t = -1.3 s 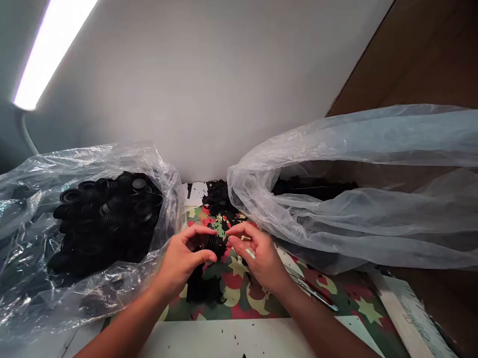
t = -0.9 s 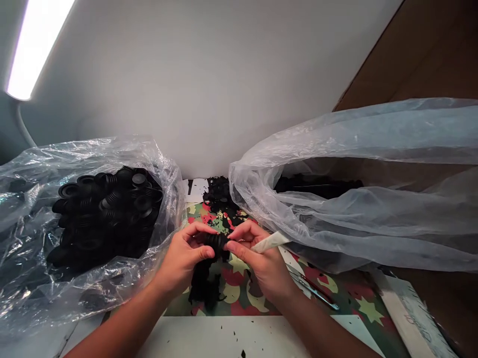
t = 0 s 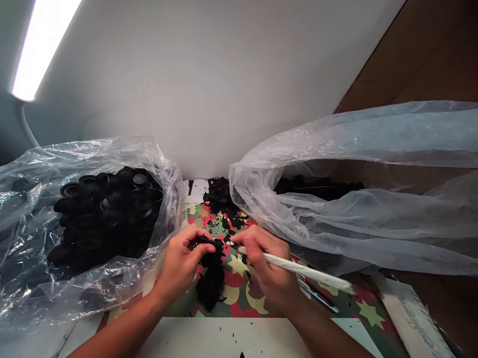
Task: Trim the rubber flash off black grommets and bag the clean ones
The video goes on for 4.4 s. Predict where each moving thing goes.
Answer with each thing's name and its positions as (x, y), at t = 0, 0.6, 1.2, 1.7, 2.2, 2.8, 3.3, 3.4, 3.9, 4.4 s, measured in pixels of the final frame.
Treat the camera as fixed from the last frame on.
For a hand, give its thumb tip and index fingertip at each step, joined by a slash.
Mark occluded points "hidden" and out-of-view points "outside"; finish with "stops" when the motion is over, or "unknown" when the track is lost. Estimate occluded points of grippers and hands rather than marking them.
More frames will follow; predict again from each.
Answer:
white-handled trimming tool: (293, 267) (270, 284) (265, 296) (273, 278) (267, 287) (272, 284) (268, 284) (267, 285) (267, 291) (272, 274)
left hand: (214, 242)/(211, 246) (212, 244)/(211, 247) (213, 243)/(212, 246) (215, 246)/(213, 248) (215, 248)/(214, 250) (217, 248)/(214, 248) (217, 248)/(213, 252) (217, 249)/(213, 253) (216, 249)/(212, 253) (221, 254)/(216, 258)
right hand: (245, 239)/(230, 247) (227, 256)/(226, 263) (226, 252)/(220, 259) (228, 248)/(231, 257) (224, 254)/(224, 263) (231, 244)/(227, 253) (226, 255)/(224, 264) (226, 255)/(225, 264) (225, 255)/(223, 265) (228, 245)/(227, 254)

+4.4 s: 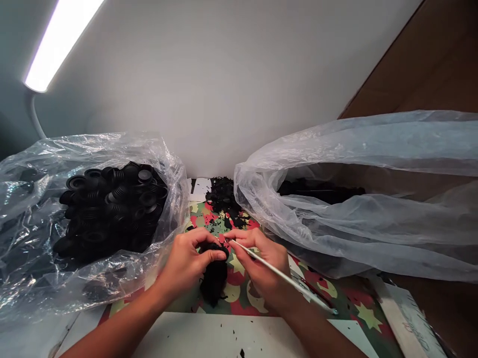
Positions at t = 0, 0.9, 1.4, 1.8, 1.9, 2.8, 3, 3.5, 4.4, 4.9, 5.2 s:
white-handled trimming tool: (276, 271) (271, 276) (291, 243) (268, 268) (269, 273) (253, 248) (258, 243) (223, 268) (234, 286) (217, 294) (234, 252)
black ribbed rubber grommet: (213, 251) (215, 248) (223, 241) (218, 237) (218, 237) (213, 233) (212, 232) (223, 242) (217, 244) (199, 223) (215, 231)
left hand: (225, 251)/(220, 254) (225, 250)/(219, 248) (225, 245)/(218, 232) (222, 241)/(210, 233) (221, 241)/(210, 233) (213, 234)/(205, 225) (213, 230)/(212, 219) (223, 238)/(221, 241) (224, 246)/(217, 253) (200, 212)/(201, 230) (217, 233)/(216, 242)
right hand: (233, 242)/(231, 251) (234, 242)/(232, 251) (262, 220)/(245, 237) (232, 244)/(235, 252) (230, 247)/(232, 256) (249, 233)/(245, 240) (249, 239)/(247, 245) (225, 245)/(219, 237) (223, 246)/(232, 264) (217, 255)/(222, 268) (232, 236)/(228, 243)

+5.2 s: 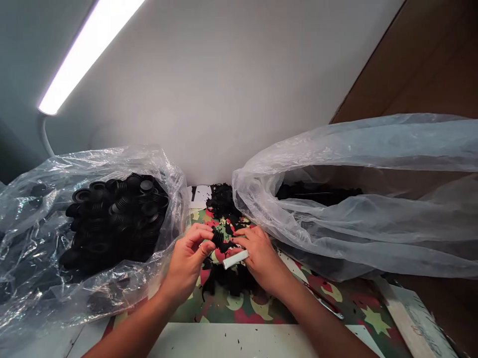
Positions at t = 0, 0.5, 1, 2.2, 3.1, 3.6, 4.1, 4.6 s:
white-handled trimming tool: (236, 259) (258, 258) (261, 248) (244, 239) (287, 260) (270, 269) (256, 289) (256, 258)
black ribbed rubber grommet: (215, 238) (225, 245) (222, 246) hidden hidden hidden hidden hidden
black ribbed rubber grommet: hidden hidden hidden hidden (218, 265) (214, 246) (218, 249) (225, 249)
left hand: (217, 239)/(217, 248) (223, 247)/(225, 259) (219, 241)/(221, 256) unknown
right hand: (233, 242)/(230, 249) (227, 252)/(228, 241) (233, 243)/(236, 249) (241, 237)/(239, 242) (269, 237)/(243, 249) (235, 246)/(238, 254) (237, 244)/(229, 249) (247, 235)/(243, 244)

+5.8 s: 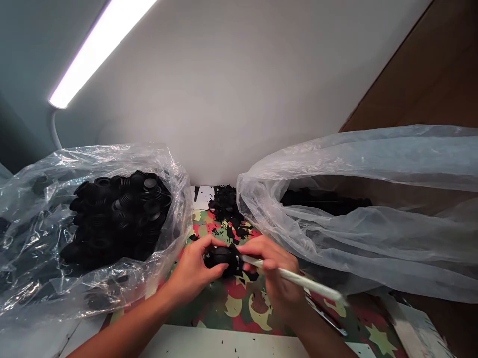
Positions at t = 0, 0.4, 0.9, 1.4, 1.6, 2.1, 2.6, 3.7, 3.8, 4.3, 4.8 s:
white-handled trimming tool: (290, 276) (259, 305) (257, 272) (235, 281) (233, 279) (231, 286) (218, 301) (254, 256) (257, 256) (267, 254) (264, 252)
black ribbed rubber grommet: (220, 258) (213, 258) (217, 256) (220, 253) (221, 256) (218, 257) (216, 263) (225, 249) (226, 251) (227, 250) (221, 245)
left hand: (223, 264)/(225, 252) (224, 268)/(227, 255) (225, 262)/(223, 255) (228, 257)/(231, 245) (225, 261)/(231, 255) (229, 265)/(227, 261) (229, 252)/(222, 256) (231, 253)/(231, 238) (234, 260)/(230, 244) (229, 256)/(226, 243) (218, 241)/(218, 234)
right hand: (261, 256)/(235, 255) (227, 266)/(226, 278) (246, 246)/(239, 255) (228, 254)/(226, 245) (227, 257)/(231, 255) (225, 255)/(227, 265) (228, 256)/(228, 274) (232, 244)/(232, 259) (232, 245)/(234, 263) (239, 241)/(240, 263) (240, 238)/(240, 243)

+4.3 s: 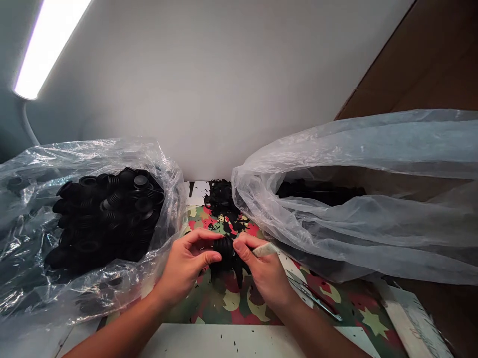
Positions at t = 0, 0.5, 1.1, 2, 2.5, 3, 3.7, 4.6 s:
white-handled trimming tool: (264, 250) (260, 247) (228, 258) (242, 254) (246, 274) (245, 255) (234, 276) (237, 278)
black ribbed rubber grommet: (223, 248) (216, 243) (219, 247) (207, 245) (214, 248) (213, 251) (216, 262) (216, 252)
left hand: (224, 254)/(221, 240) (213, 239)/(213, 231) (230, 261)/(228, 236) (205, 226)/(208, 234) (226, 260)/(221, 238) (223, 255)/(217, 248) (234, 260)/(224, 269) (223, 254)/(218, 254)
right hand: (234, 238)/(236, 260) (235, 235)/(236, 239) (229, 251)/(225, 251) (230, 241)/(224, 242) (223, 255)/(227, 270) (222, 251)/(225, 258) (230, 254)/(225, 266) (227, 249)/(220, 252)

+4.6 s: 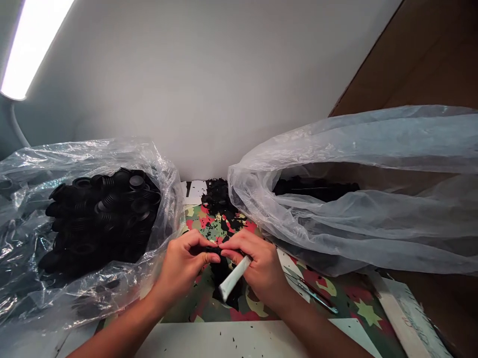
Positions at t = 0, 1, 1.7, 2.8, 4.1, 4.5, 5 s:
white-handled trimming tool: (235, 276) (250, 251) (227, 282) (254, 239) (284, 296) (279, 294) (264, 298)
left hand: (220, 253)/(216, 253) (219, 247)/(213, 253) (218, 253)/(218, 260) (222, 253)/(216, 240) (214, 249)/(217, 250) stops
right hand: (224, 248)/(217, 251) (232, 244)/(231, 250) (232, 257)/(230, 265) (223, 244)/(226, 260) (231, 258)/(229, 266) (231, 255)/(226, 265) (234, 246)/(226, 253)

